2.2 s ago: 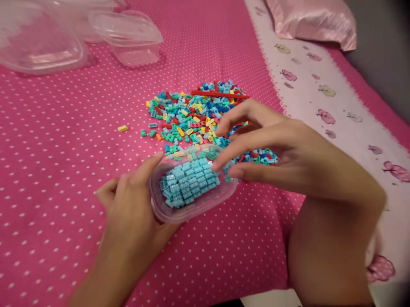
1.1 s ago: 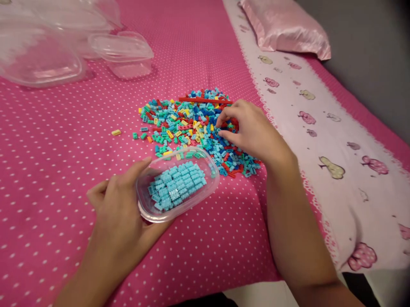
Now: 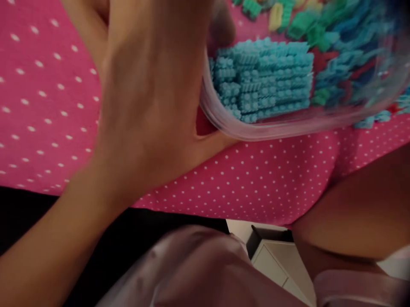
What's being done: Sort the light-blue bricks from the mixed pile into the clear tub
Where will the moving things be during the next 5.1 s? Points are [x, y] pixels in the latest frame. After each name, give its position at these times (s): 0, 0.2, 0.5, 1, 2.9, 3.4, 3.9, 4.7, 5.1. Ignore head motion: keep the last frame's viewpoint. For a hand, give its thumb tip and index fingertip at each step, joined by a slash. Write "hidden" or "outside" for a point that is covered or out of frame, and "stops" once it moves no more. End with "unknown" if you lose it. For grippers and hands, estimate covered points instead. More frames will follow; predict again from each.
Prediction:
clear plastic tub with light-blue bricks: [298, 72] [294, 74] [287, 77] [275, 82] [266, 84] [263, 86] [262, 84] [261, 81] [254, 72]

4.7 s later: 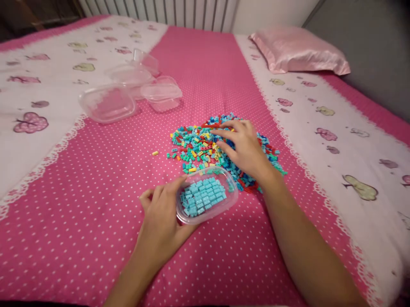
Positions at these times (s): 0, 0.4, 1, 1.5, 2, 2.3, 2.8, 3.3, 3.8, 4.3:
small light-blue brick: hidden hidden [219, 138] [207, 180] hidden hidden hidden hidden hidden hidden
left hand: [202, 210]/[188, 179] [201, 208]/[187, 177] [211, 222]/[180, 178] [212, 232]/[205, 213] [212, 227]/[204, 215] [211, 226]/[204, 214] [213, 229]/[205, 213] [217, 235]/[204, 214] stops
right hand: [216, 140]/[209, 132] [210, 136]/[207, 138] [223, 134]/[215, 135] [209, 179]/[208, 181] [221, 199]/[228, 208] [218, 200]/[225, 209] [214, 202]/[220, 209] [207, 201]/[219, 208] [207, 205]/[215, 209] [213, 193]/[215, 201]

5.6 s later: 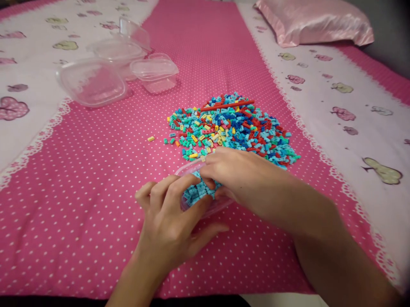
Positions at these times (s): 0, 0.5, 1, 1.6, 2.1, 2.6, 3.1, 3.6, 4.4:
clear plastic tub with light-blue bricks: [205, 188] [204, 187] [205, 187] [212, 184] [211, 185] [213, 187] [214, 195] [215, 195] [203, 180]
left hand: [224, 217]/[212, 198] [223, 216]/[213, 198] [223, 218]/[211, 197] [221, 214]/[203, 182] [209, 207]/[205, 190] [207, 201]/[196, 168] [205, 205]/[199, 177] [203, 206]/[200, 175] [204, 197]/[188, 169]
right hand: [208, 189]/[209, 193] [211, 187]/[214, 191] [213, 186]/[220, 191] [242, 129]/[242, 133] [240, 128]/[238, 132] [231, 131]/[228, 135] [228, 132]/[223, 132] [213, 139]/[209, 134] [223, 126]/[219, 126]

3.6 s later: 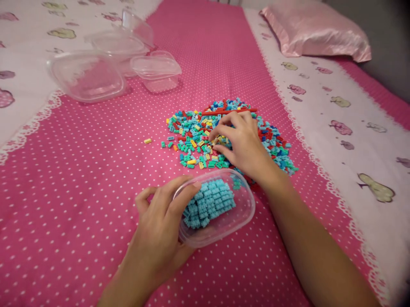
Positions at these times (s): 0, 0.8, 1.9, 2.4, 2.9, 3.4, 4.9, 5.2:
clear plastic tub with light-blue bricks: [213, 206] [201, 190] [197, 192] [197, 191] [196, 196] [194, 206] stops
left hand: [199, 216]/[199, 186] [201, 208]/[186, 177] [196, 205]/[184, 177] [192, 206]/[184, 178] [190, 210]/[176, 179] [184, 219]/[173, 189] [194, 220]/[181, 188] [197, 219]/[182, 189]
right hand: [213, 145]/[209, 140] [226, 134]/[222, 134] [212, 185]/[218, 201] [212, 184]/[215, 194] [231, 147]/[226, 148] [213, 161]/[212, 163] [222, 195]/[207, 201] [217, 193]/[198, 192]

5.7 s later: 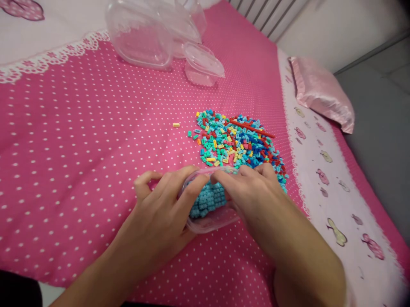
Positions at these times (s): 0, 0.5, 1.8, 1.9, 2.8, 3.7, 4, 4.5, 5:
clear plastic tub with light-blue bricks: [214, 199] [213, 200] [212, 201] [212, 201] [207, 198] [218, 196] [216, 194] [209, 191] [209, 193]
left hand: [207, 208]/[208, 178] [210, 210]/[209, 180] [210, 218]/[204, 217] [211, 217]/[206, 216] [205, 211]/[203, 211] [192, 236]/[192, 194] [191, 224]/[187, 193] [177, 203]/[197, 174] [176, 204]/[196, 176]
right hand: [232, 191]/[215, 187] [238, 190]/[221, 192] [218, 196]/[212, 203] [219, 194]/[215, 205] [212, 197]/[214, 206] [283, 149]/[275, 148] [281, 147]/[274, 147] [265, 160]/[260, 147] [263, 169]/[259, 170]

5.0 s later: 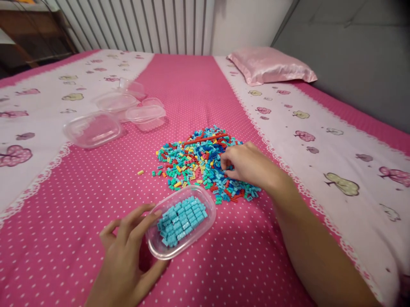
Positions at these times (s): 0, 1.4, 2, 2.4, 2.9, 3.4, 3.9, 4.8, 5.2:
left hand: [160, 244]/[160, 215] [174, 252]/[160, 216] [165, 244]/[156, 211] [164, 245]/[155, 212] [164, 244]/[157, 211] [163, 245]/[156, 213] [164, 244]/[158, 212] [175, 246]/[155, 207] [176, 248]/[159, 210]
right hand: [230, 170]/[227, 173] [174, 223]/[175, 231] [228, 167]/[224, 168] [225, 163]/[218, 167] [237, 165]/[228, 168] [231, 167]/[226, 167] [236, 166]/[223, 171] [176, 215]/[179, 221] [178, 213]/[178, 217]

